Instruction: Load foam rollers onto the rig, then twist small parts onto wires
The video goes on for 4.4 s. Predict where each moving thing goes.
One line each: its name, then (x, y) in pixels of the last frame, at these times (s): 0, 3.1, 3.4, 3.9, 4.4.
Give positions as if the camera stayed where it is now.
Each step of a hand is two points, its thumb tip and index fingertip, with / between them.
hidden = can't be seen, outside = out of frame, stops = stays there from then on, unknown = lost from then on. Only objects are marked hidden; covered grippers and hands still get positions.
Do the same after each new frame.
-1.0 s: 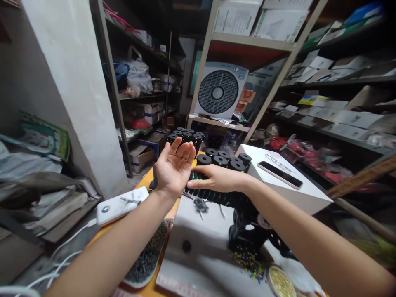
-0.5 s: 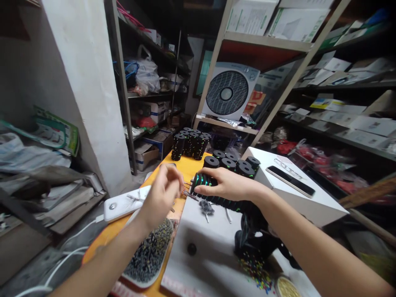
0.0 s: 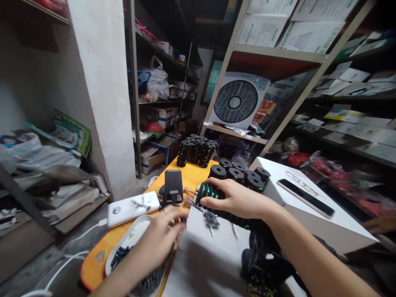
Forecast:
left hand: (186, 226)/(193, 223) (201, 178)/(204, 171) (200, 178)/(203, 173) (202, 178)/(207, 173) (200, 179)/(207, 174)
right hand: (201, 200)/(202, 192) (204, 212)/(216, 200) (213, 226)/(222, 202) (219, 215)/(217, 197) (217, 216)/(224, 206)

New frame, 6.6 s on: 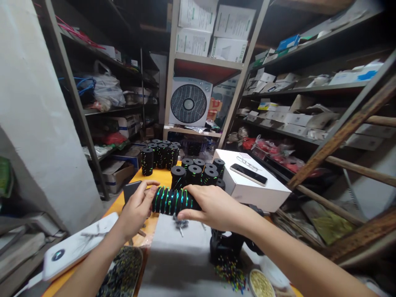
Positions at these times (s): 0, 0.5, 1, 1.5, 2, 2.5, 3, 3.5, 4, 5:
left hand: (157, 185)/(160, 188) (155, 185)/(160, 182) (153, 190)/(160, 181) (150, 186)/(156, 181) (160, 207)/(166, 211) (177, 212)/(178, 214) (183, 220)/(184, 221) (186, 219)/(185, 232) (192, 244)/(178, 267) (185, 248)/(185, 280)
right hand: (176, 217)/(184, 198) (186, 191)/(195, 202) (187, 194)/(199, 204) (189, 196)/(194, 198) (187, 194)/(203, 208) (238, 239)/(229, 215) (191, 229)/(202, 211) (196, 219)/(191, 229) (212, 244)/(209, 274) (214, 271)/(202, 287)

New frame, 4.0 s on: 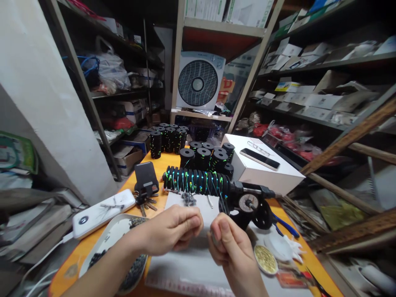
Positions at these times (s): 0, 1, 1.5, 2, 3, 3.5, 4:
left hand: (203, 215)/(189, 235) (196, 220)/(195, 246) (210, 244)/(204, 275) (177, 250)/(176, 269) (162, 232)/(168, 237) (170, 200)/(193, 204) (214, 221)/(210, 242)
right hand: (222, 217)/(218, 242) (224, 240)/(211, 252) unknown

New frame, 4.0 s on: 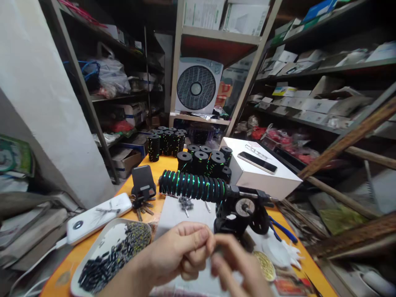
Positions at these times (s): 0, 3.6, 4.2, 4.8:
right hand: (214, 252)/(207, 247) (231, 182)/(220, 168) (196, 184)/(196, 179) (153, 183)/(155, 176)

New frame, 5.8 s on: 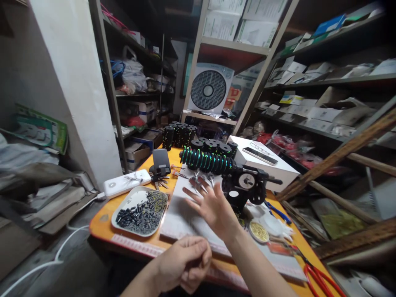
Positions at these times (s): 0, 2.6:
right hand: (214, 180)/(196, 180) (207, 195)/(193, 193)

